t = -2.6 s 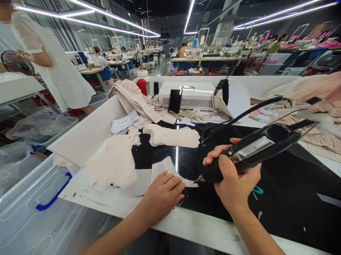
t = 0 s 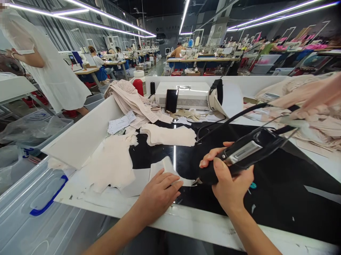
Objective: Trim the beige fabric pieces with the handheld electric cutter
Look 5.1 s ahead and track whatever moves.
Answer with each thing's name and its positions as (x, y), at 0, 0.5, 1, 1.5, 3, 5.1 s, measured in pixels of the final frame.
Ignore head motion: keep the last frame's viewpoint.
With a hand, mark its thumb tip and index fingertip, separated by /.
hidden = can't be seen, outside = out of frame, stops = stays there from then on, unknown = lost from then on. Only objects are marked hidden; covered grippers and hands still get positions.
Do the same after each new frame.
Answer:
black handheld electric cutter: (241, 154) (242, 138) (224, 145) (211, 144) (215, 142) (215, 153)
curved beige fabric piece: (157, 176) (166, 185) (160, 193) (158, 193) (159, 193) (161, 196)
left hand: (178, 189)/(182, 184) (164, 188)/(167, 191) (176, 188)/(184, 174) (174, 190)/(177, 173) (172, 189)/(170, 181) (173, 188)/(172, 181)
right hand: (210, 154)/(224, 146) (212, 140)/(224, 134) (201, 146)/(211, 143) (191, 147)/(199, 142) (192, 144)/(201, 142) (192, 154)/(203, 146)

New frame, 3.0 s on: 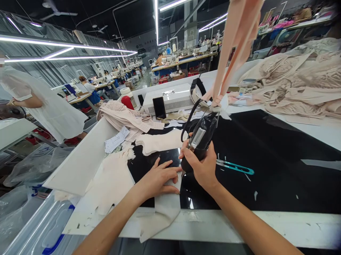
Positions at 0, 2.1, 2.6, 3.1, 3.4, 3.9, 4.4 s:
black handheld electric cutter: (200, 140) (203, 150) (206, 150) (209, 150) (211, 150) (227, 157) (223, 152)
curved beige fabric piece: (166, 203) (169, 206) (181, 187) (172, 190) (172, 191) (172, 195) (171, 195)
left hand: (179, 196)/(174, 187) (179, 194)/(176, 187) (184, 196)/(176, 198) (163, 194)/(173, 194) (165, 180)/(175, 177) (169, 178)/(175, 177) (168, 182)/(175, 178)
right hand: (180, 147)/(189, 143) (183, 156)/(192, 146) unknown

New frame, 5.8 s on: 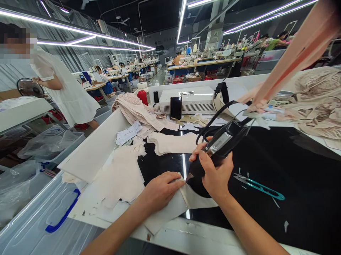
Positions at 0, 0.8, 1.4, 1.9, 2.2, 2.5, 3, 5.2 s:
black handheld electric cutter: (220, 147) (232, 151) (224, 151) (223, 154) (233, 157) (239, 159) (276, 174) hidden
curved beige fabric piece: (178, 200) (181, 201) (178, 201) (178, 200) (178, 200) (178, 200) (167, 198) hidden
left hand: (176, 186)/(184, 184) (185, 190)/(188, 190) (185, 195)/(189, 196) (182, 196)/(189, 196) (181, 197)/(190, 196) (182, 196)/(189, 195) (199, 208)/(203, 206) unknown
right hand: (195, 149)/(208, 144) (204, 153)/(217, 145) (198, 156)/(209, 150) (198, 157)/(209, 150) (203, 160)/(216, 151) (209, 160)/(221, 152) (232, 174)/(244, 161) unknown

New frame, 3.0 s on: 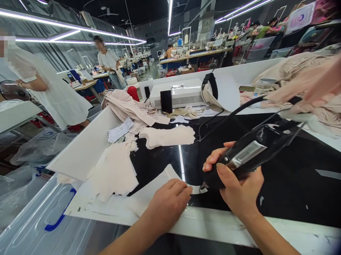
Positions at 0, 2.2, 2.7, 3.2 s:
curved beige fabric piece: (160, 188) hidden hidden (172, 165)

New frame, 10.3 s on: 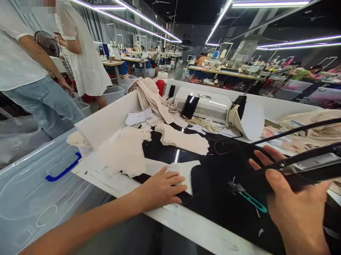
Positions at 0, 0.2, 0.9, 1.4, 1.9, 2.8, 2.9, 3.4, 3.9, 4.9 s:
black handheld electric cutter: hidden (297, 158) (274, 183) (265, 180) (264, 180) (263, 180) (262, 180) (263, 179) (262, 175) (260, 175)
left hand: (179, 203)/(184, 189) (179, 200)/(183, 189) (185, 192)/(182, 195) (187, 194)/(185, 195) (185, 185)/(185, 189) (184, 197)/(187, 194) stops

